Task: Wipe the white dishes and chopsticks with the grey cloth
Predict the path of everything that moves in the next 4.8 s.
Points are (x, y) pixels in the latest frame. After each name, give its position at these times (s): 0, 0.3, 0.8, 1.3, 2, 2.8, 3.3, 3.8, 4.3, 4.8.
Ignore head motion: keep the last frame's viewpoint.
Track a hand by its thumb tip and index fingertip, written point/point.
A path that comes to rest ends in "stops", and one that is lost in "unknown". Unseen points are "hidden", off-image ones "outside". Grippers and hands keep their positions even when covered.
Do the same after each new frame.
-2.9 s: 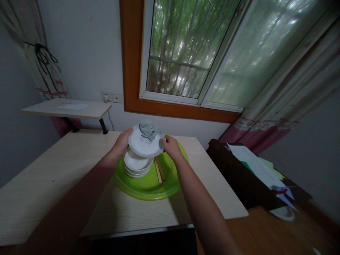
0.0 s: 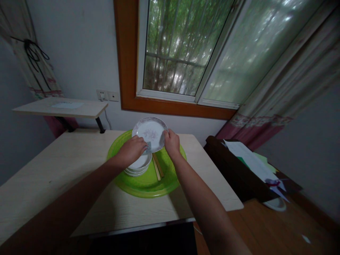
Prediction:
white floral plate: (150, 135) (149, 136) (151, 136) (152, 133) (153, 134) (146, 135) (141, 130) (140, 131) (140, 129) (140, 136)
grey cloth: (147, 147) (138, 139) (140, 137) (151, 144) (152, 144) (145, 146) (141, 141) (150, 134) (137, 140) (149, 137)
left hand: (147, 148)/(146, 149) (138, 139)/(138, 141) (139, 138)/(140, 138) (152, 144)/(153, 143) (147, 130)/(146, 126) (134, 134)/(135, 135) (130, 132)/(131, 132) (128, 131)/(130, 132) (127, 130)/(129, 131) (128, 133)/(130, 136)
right hand: (166, 131)/(163, 135) (165, 132)/(162, 136) (166, 131)/(162, 135) (168, 130)/(165, 134) (168, 132)/(164, 136) (163, 132)/(162, 131) (143, 147)/(142, 146) (150, 138)/(150, 139) (139, 147)/(136, 145) (152, 145)/(153, 142)

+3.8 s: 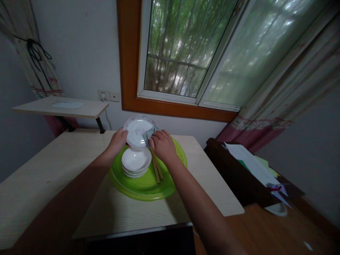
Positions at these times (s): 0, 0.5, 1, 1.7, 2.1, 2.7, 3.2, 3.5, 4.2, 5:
white floral plate: (140, 132) (140, 130) (141, 137) (141, 143) (142, 147) (141, 146) (140, 141) (140, 141) (136, 135) (133, 136)
grey cloth: (150, 135) (137, 141) (150, 139) (143, 151) (137, 141) (153, 138) (145, 154) (153, 144) (143, 149) (145, 146)
left hand: (128, 131)/(130, 133) (127, 131)/(129, 132) (128, 134)/(130, 137) (129, 140)/(132, 141) (132, 140)/(134, 143) (128, 139)/(132, 140) (125, 135)/(128, 136) (125, 135)/(129, 136) (120, 133)/(123, 134) (118, 133)/(121, 134)
right hand: (150, 140)/(150, 140) (139, 149)/(136, 146) (153, 146)/(153, 144) (146, 154)/(148, 157) (137, 147)/(136, 145) (154, 144)/(157, 146) (149, 155)/(150, 159) (156, 149)/(157, 147) (145, 156)/(143, 152) (148, 154)/(145, 149)

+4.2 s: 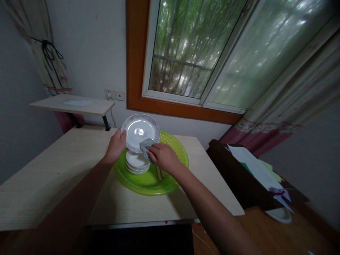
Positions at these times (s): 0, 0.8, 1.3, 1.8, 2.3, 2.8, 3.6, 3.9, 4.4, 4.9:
grey cloth: (147, 147) (149, 144) (152, 139) (149, 145) (152, 140) (149, 146) (145, 148) (148, 145) stops
right hand: (148, 153)/(147, 149) (152, 151)/(148, 147) (154, 146)/(153, 142) (151, 150)/(149, 146) (155, 147)/(153, 143) (151, 152)/(150, 148) (148, 157)/(145, 149) (151, 153)/(149, 147) stops

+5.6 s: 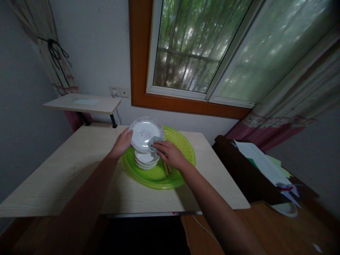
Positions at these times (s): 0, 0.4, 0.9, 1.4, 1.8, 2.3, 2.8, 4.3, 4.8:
white floral plate: (147, 135) (147, 134) (150, 126) (151, 127) (152, 124) (150, 127) (149, 126) (146, 133) (147, 133)
grey cloth: (155, 143) (158, 138) (151, 139) (161, 133) (151, 138) (159, 135) (146, 139) (157, 137) (154, 143)
left hand: (133, 130)/(136, 129) (134, 129)/(137, 129) (136, 122)/(138, 123) (139, 123)/(140, 123) (137, 123)/(139, 123) (136, 125)/(138, 125) (135, 123)/(137, 124) (135, 125)/(137, 126) (136, 126)/(138, 128)
right hand: (158, 152)/(152, 146) (164, 148)/(157, 143) (155, 146)/(150, 142) (168, 141)/(162, 136) (153, 146)/(150, 140) (165, 142)/(160, 138) (151, 148)/(147, 142) (166, 141)/(160, 137) (165, 147)/(156, 145)

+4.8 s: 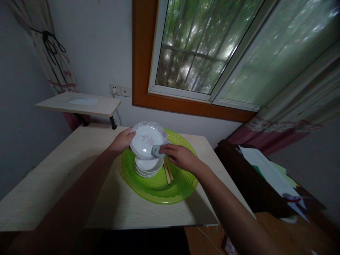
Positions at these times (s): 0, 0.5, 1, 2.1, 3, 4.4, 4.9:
white floral plate: (149, 140) (149, 144) (149, 144) (150, 132) (150, 136) (148, 139) (150, 137)
grey cloth: (157, 151) (161, 146) (162, 152) (151, 148) (148, 151) (159, 145) (148, 149)
left hand: (137, 132)/(140, 133) (138, 136)/(142, 136) (140, 134)/(142, 132) (141, 136)/(141, 125) (139, 128)/(141, 126) (138, 126)/(142, 127) (139, 123)/(144, 125)
right hand: (169, 156)/(159, 153) (169, 151)/(162, 146) (169, 155)/(163, 153) (158, 156)/(153, 150) (155, 160)/(149, 155) (167, 152)/(160, 148) (151, 166)/(146, 155)

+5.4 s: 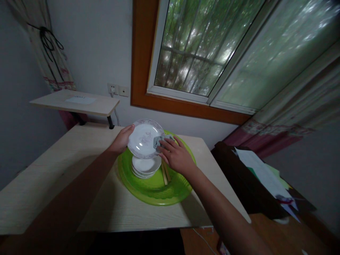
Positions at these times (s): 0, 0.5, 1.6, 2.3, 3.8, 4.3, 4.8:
white floral plate: (146, 139) (146, 137) (147, 139) (144, 138) (146, 134) (153, 134) (149, 138)
grey cloth: (159, 142) (145, 152) (149, 152) (157, 142) (153, 145) (159, 144) (163, 142)
right hand: (160, 156)/(157, 149) (150, 167)/(145, 159) (153, 166)/(148, 161) (157, 154)/(155, 149) (155, 158)/(151, 150) (161, 151)/(158, 148) (165, 150)/(162, 147)

